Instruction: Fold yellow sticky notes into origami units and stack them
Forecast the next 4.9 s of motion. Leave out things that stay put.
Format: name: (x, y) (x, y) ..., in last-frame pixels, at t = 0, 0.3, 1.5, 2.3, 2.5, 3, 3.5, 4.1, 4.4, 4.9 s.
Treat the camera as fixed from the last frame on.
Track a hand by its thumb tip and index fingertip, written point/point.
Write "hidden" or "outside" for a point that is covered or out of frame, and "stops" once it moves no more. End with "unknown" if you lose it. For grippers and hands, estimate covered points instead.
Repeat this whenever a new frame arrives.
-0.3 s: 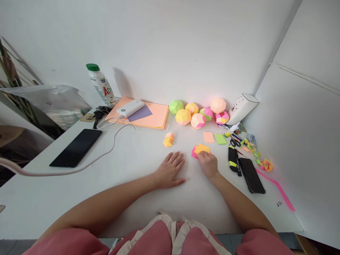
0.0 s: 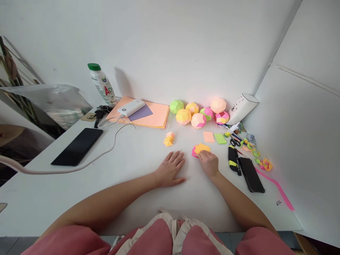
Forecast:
yellow sticky note: (202, 149) (195, 152) (177, 156) (181, 153) (181, 152) (181, 156) (179, 157) (179, 153) stops
left hand: (185, 179)/(185, 160) (184, 168)/(185, 155) (175, 148)/(173, 156) (174, 149)/(179, 153) (179, 156)/(179, 158) (180, 157)/(170, 164) (179, 154)/(178, 157) (177, 151)/(177, 158) (180, 157)/(180, 158) (177, 152)/(178, 158)
right hand: (197, 153)/(200, 158) (204, 148)/(202, 151) (185, 164)/(179, 153) (184, 156)/(184, 159) (183, 156)/(185, 161) (184, 155)/(188, 163) (183, 156)/(186, 161) (181, 158)/(179, 159) (183, 156)/(182, 156) (181, 157)/(181, 155)

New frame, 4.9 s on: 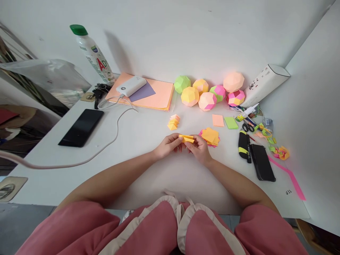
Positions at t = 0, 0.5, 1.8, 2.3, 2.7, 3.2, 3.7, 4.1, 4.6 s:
left hand: (182, 137)/(183, 143) (183, 138)/(182, 140) (183, 137)/(186, 142) (187, 143)/(186, 142) (185, 141)/(184, 141) (185, 141)/(184, 142) (185, 142)/(184, 142) (186, 143)/(184, 144) (187, 145)/(184, 143)
right hand: (186, 143)/(186, 140) (193, 140)/(188, 136) (189, 141)/(189, 141) (189, 140)/(190, 139) (189, 141)/(188, 140) (189, 140)/(189, 145) (189, 140)/(188, 144) (188, 141)/(188, 145) (186, 148)/(186, 138)

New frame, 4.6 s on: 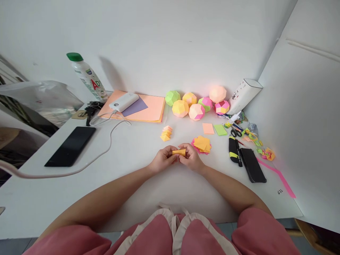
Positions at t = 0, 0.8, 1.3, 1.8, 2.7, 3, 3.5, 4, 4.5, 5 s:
peach and pink origami ball: (197, 112) (194, 110) (184, 110) (184, 110) (184, 110) (184, 110) (184, 110) (186, 132) (177, 123) (176, 121)
pink and green origami ball: (206, 104) (206, 104) (204, 103) (203, 100) (206, 112) (186, 110) stops
peach origami ball with drawn face: (217, 94) (217, 94) (217, 94) (217, 94) (217, 94) (206, 102) stops
left hand: (179, 154)/(177, 153) (178, 150)/(177, 151) (177, 150)/(177, 151) (178, 151)/(178, 152) (179, 154)/(179, 155) (180, 157)/(181, 159) (180, 158)/(182, 160) (180, 158)/(183, 156) stops
right hand: (179, 157)/(179, 147) (195, 119)/(202, 106) (204, 110)/(209, 102) (211, 100)/(209, 100) (205, 124)/(208, 114) (204, 110)/(210, 101) (202, 110)/(213, 100) (191, 150)/(192, 125) (184, 134)/(188, 117) (176, 129)/(178, 112)

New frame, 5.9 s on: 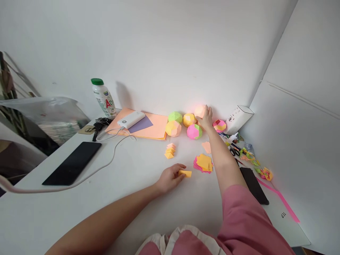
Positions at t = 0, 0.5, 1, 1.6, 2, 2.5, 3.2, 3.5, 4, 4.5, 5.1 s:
pink and green origami ball: (194, 132) (191, 131) (189, 129) (183, 108) (184, 109) (184, 109) (184, 109) (184, 109) (184, 109) (184, 109) (173, 129)
yellow and peach origami ball: (173, 128) (173, 128) (173, 128) (173, 128) (170, 127) (173, 125) (180, 121) (188, 116) (194, 112) (200, 113) (202, 114)
right hand: (197, 117)/(206, 106) (188, 136)/(194, 123) (191, 133)/(192, 125) (180, 113)/(185, 102) (169, 128)/(175, 118) (174, 129)/(175, 118) (181, 125)/(184, 114) (189, 120)/(194, 109) (196, 117)/(202, 110) (200, 119)/(206, 112) (173, 137)/(173, 124)

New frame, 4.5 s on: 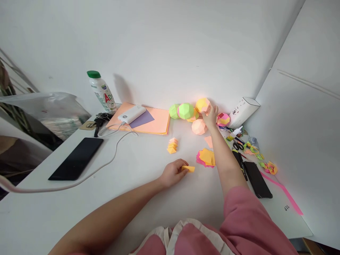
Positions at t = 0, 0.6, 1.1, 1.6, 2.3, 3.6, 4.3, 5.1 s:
yellow sticky note: (189, 168) (188, 168) (188, 169) (189, 168) (189, 169) (185, 163) stops
peach and pink origami ball: (199, 127) (199, 127) (199, 127) (199, 127) (218, 120) (221, 109) stops
pink and green origami ball: (185, 111) (175, 123) (186, 103) stops
left hand: (186, 170)/(188, 169) (186, 170)/(188, 169) (186, 170)/(188, 170) (186, 170)/(188, 170) (186, 170)/(188, 170) (187, 166)/(185, 167) (183, 159)/(181, 162) (183, 162)/(182, 163)
right hand: (203, 112)/(210, 105) (175, 132)/(175, 118) (183, 111)/(188, 97) (186, 112)/(191, 100) (211, 125)/(222, 114) (186, 167)/(185, 159) (188, 165)/(186, 158) (188, 165)/(186, 160)

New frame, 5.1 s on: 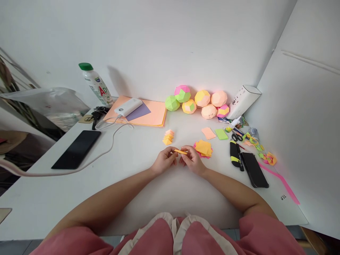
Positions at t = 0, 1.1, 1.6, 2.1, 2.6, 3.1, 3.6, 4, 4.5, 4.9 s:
right hand: (182, 155)/(181, 150) (184, 152)/(182, 153) (183, 157)/(184, 147) (180, 160)/(178, 155) (182, 154)/(181, 155) (183, 154)/(183, 150) (182, 153)/(181, 154) (183, 152)/(183, 155) stops

